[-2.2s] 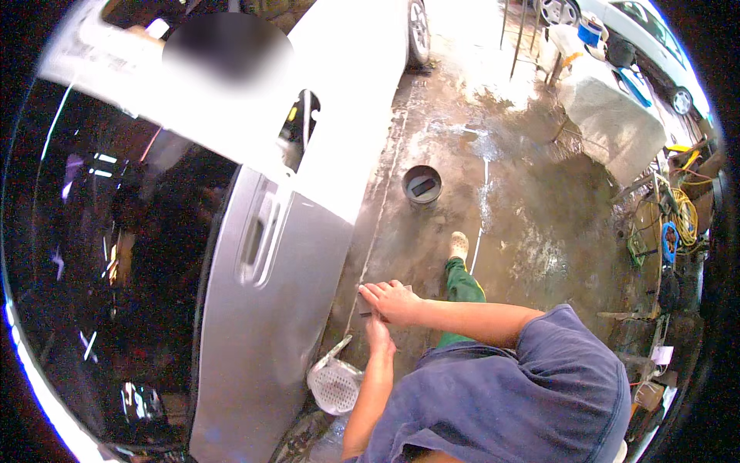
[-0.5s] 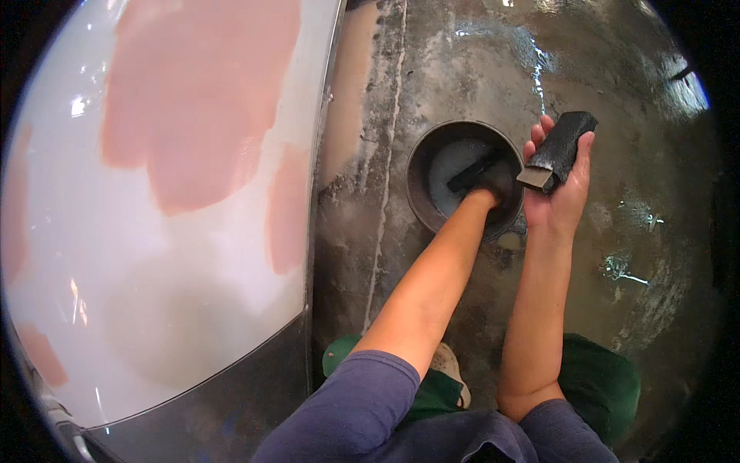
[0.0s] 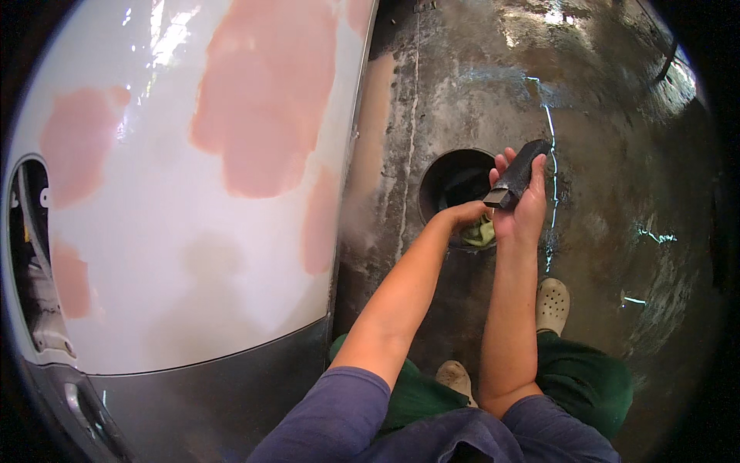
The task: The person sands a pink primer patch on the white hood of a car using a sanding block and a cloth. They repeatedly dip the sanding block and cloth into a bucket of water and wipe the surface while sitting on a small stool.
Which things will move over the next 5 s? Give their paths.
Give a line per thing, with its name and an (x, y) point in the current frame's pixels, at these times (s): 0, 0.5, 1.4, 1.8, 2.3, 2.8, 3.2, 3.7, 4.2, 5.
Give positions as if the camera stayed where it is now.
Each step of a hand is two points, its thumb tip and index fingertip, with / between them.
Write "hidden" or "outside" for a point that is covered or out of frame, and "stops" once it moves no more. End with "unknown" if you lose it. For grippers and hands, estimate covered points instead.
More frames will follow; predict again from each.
sanding block wrapped in dark sandpaper: (517, 175) (551, 200) (350, 148) (246, 114) (231, 127) (229, 63) (219, 87) (240, 55) (227, 76) (232, 50)
green cloth: (479, 233) (498, 243) (113, 61) (144, 80) (138, 95) (131, 81) (126, 78) (132, 88) (129, 97) (131, 91)
left hand: (497, 209)/(503, 214) (518, 237)/(515, 244) (105, 94)/(98, 62) (130, 93)/(148, 64) (128, 97)/(121, 82) (134, 111)/(132, 99) (132, 110)/(128, 97) (136, 112)/(138, 77) (129, 118)/(133, 83) (130, 114)/(136, 79)
right hand: (544, 158)/(522, 152) (579, 188)/(560, 177) (338, 132)/(355, 114) (241, 124)/(249, 91) (235, 146)/(233, 113) (229, 84)/(234, 56) (222, 110)/(224, 79) (235, 86)/(242, 58) (228, 100)/(234, 68) (230, 72)/(235, 46)

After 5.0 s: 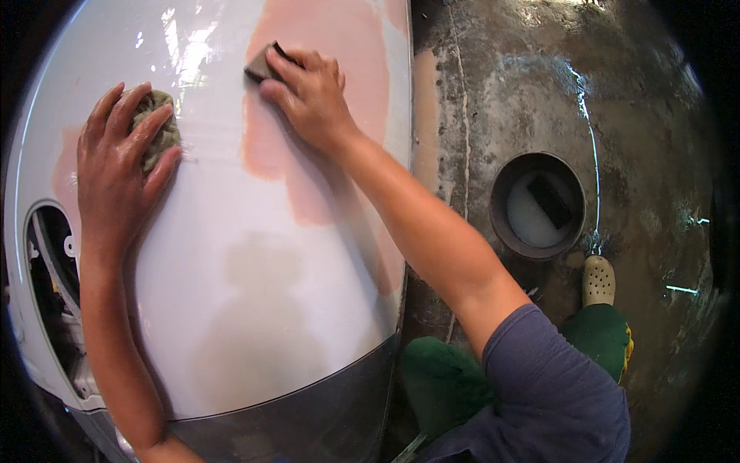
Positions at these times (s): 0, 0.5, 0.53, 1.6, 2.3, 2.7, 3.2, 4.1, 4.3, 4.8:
sanding block wrapped in dark sandpaper: (266, 66) (262, 58) (259, 66) (306, 207) (315, 57) (293, 96) (285, 143) (261, 107) (280, 181) (280, 147)
green cloth: (154, 125) (154, 131) (154, 133) (156, 132) (157, 132) (157, 132) (124, 93) (147, 93) (151, 85) (160, 87)
right hand: (268, 91)/(269, 61) (262, 92)/(266, 58) (264, 110)/(266, 74) (310, 212)/(304, 178) (307, 76)/(319, 52) (289, 123)/(298, 87) (285, 173)/(289, 137) (267, 137)/(271, 100) (292, 205)/(288, 168) (290, 169)/(287, 138)

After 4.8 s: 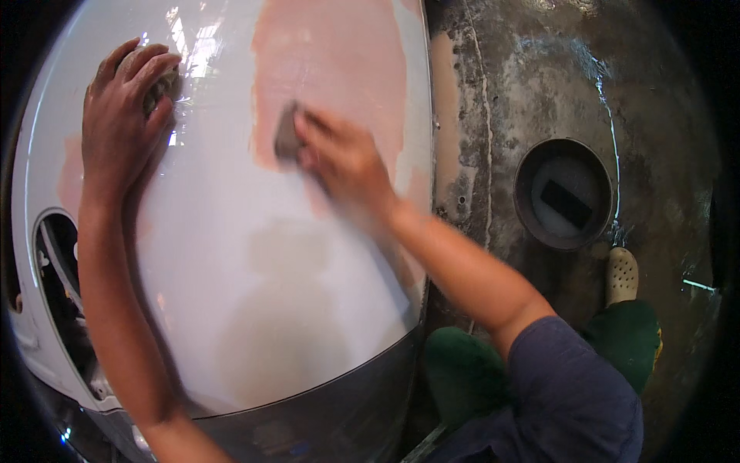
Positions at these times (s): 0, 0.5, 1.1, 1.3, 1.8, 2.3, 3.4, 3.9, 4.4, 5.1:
sanding block wrapped in dark sandpaper: (290, 135) (304, 88) (309, 80) (329, 181) (317, 148) (296, 105) (305, 154) (291, 129) (280, 84) (286, 143)
left hand: (155, 86)/(164, 60) (156, 90)/(159, 71) (163, 96)/(157, 81) (165, 95)/(156, 81) (171, 93)/(159, 74) (166, 93)/(155, 77) (167, 93)/(171, 81) (170, 95)/(169, 85) (164, 95)/(163, 85) (161, 104)/(164, 89)
right hand: (302, 158)/(297, 126) (313, 111)/(312, 80) (316, 105)/(316, 75) (336, 203)/(330, 171) (320, 177)/(322, 140) (300, 135)/(302, 96) (313, 183)/(309, 143) (301, 157)/(298, 118) (289, 109)/(290, 71) (298, 170)/(294, 133)

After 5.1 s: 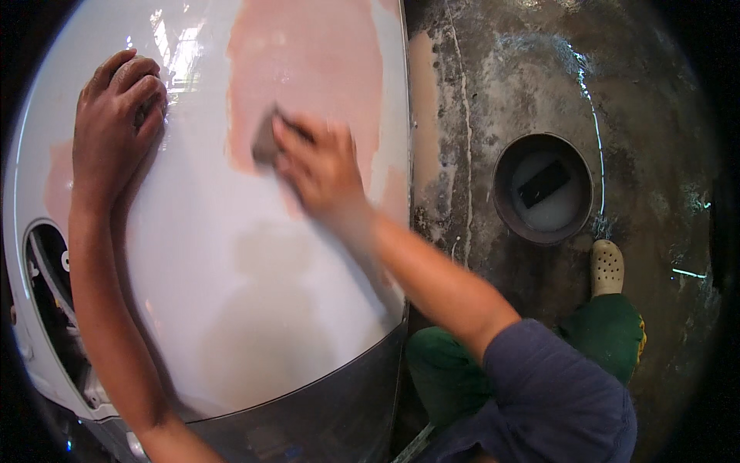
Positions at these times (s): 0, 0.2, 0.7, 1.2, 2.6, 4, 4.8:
sanding block wrapped in dark sandpaper: (268, 140) (280, 142) (281, 118) (278, 97) (319, 112) (305, 100) (265, 149)
green cloth: (141, 95) (146, 101) (155, 96) (149, 87) (159, 96) (160, 99) (158, 93)
left hand: (145, 102)/(149, 87) (149, 105)/(157, 87) (158, 98)/(157, 79) (156, 98)/(159, 83) (157, 94)/(160, 81) (159, 93)/(155, 94) (170, 106)/(169, 98)
right hand: (280, 167)/(276, 130) (290, 172)/(285, 133) (293, 145)/(289, 108) (289, 124)/(287, 89) (323, 138)/(327, 105) (311, 123)/(312, 90) (273, 175)/(265, 142)

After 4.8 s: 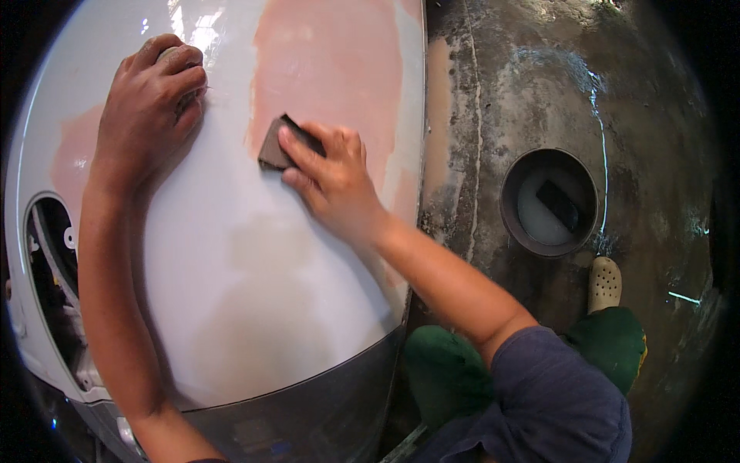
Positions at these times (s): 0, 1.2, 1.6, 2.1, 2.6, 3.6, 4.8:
sanding block wrapped in dark sandpaper: (281, 145) (284, 169) (290, 101) (296, 136) (297, 162) (265, 137) (327, 145)
green cloth: (177, 79) (175, 77) (181, 76) (179, 71) (180, 65) (176, 107) (192, 92)
left hand: (188, 93)/(188, 85) (196, 90)/(193, 88) (196, 92)/(198, 86) (195, 91)/(195, 86) (198, 93)/(197, 89) (178, 101)/(184, 80) (199, 83)/(195, 85)
right hand: (287, 170)/(282, 137) (285, 179)/(285, 138) (298, 131)/(302, 97) (302, 164)/(307, 125) (299, 173)/(300, 137) (286, 141)/(273, 106) (306, 161)/(337, 114)

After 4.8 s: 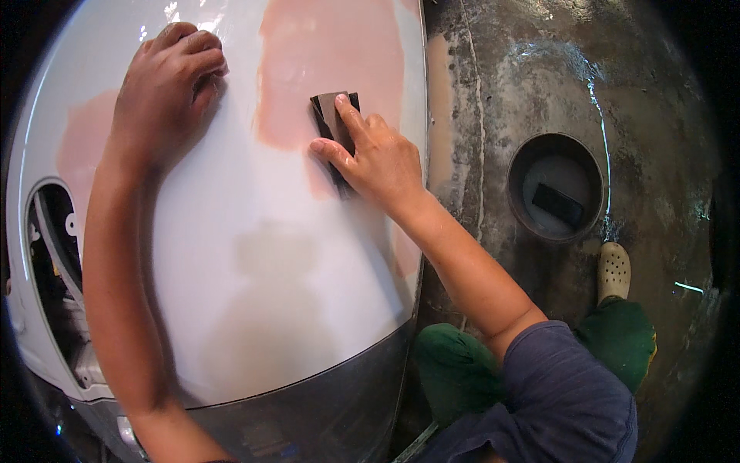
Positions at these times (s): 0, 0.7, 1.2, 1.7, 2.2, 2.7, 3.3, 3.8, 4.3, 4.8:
sanding block wrapped in dark sandpaper: (335, 133) (343, 68) (325, 85) (319, 150) (321, 173) (324, 155) (332, 73) (327, 93) (308, 142) (313, 175)
left hand: (210, 71)/(206, 73) (216, 73)/(213, 73) (211, 81)/(216, 75) (204, 87)/(212, 77) (208, 71)/(201, 50) (202, 75)/(201, 69) (203, 75)/(199, 69) (206, 74)/(206, 68) (207, 84)/(210, 78) (209, 78)/(208, 76)
right hand: (316, 149)/(344, 104) (324, 67)/(352, 49) (305, 91)/(335, 65) (297, 151)/(329, 110) (299, 171)/(329, 125) (301, 151)/(335, 106) (304, 73)/(344, 48) (299, 105)/(336, 77) (285, 144)/(315, 101) (295, 178)/(322, 123)

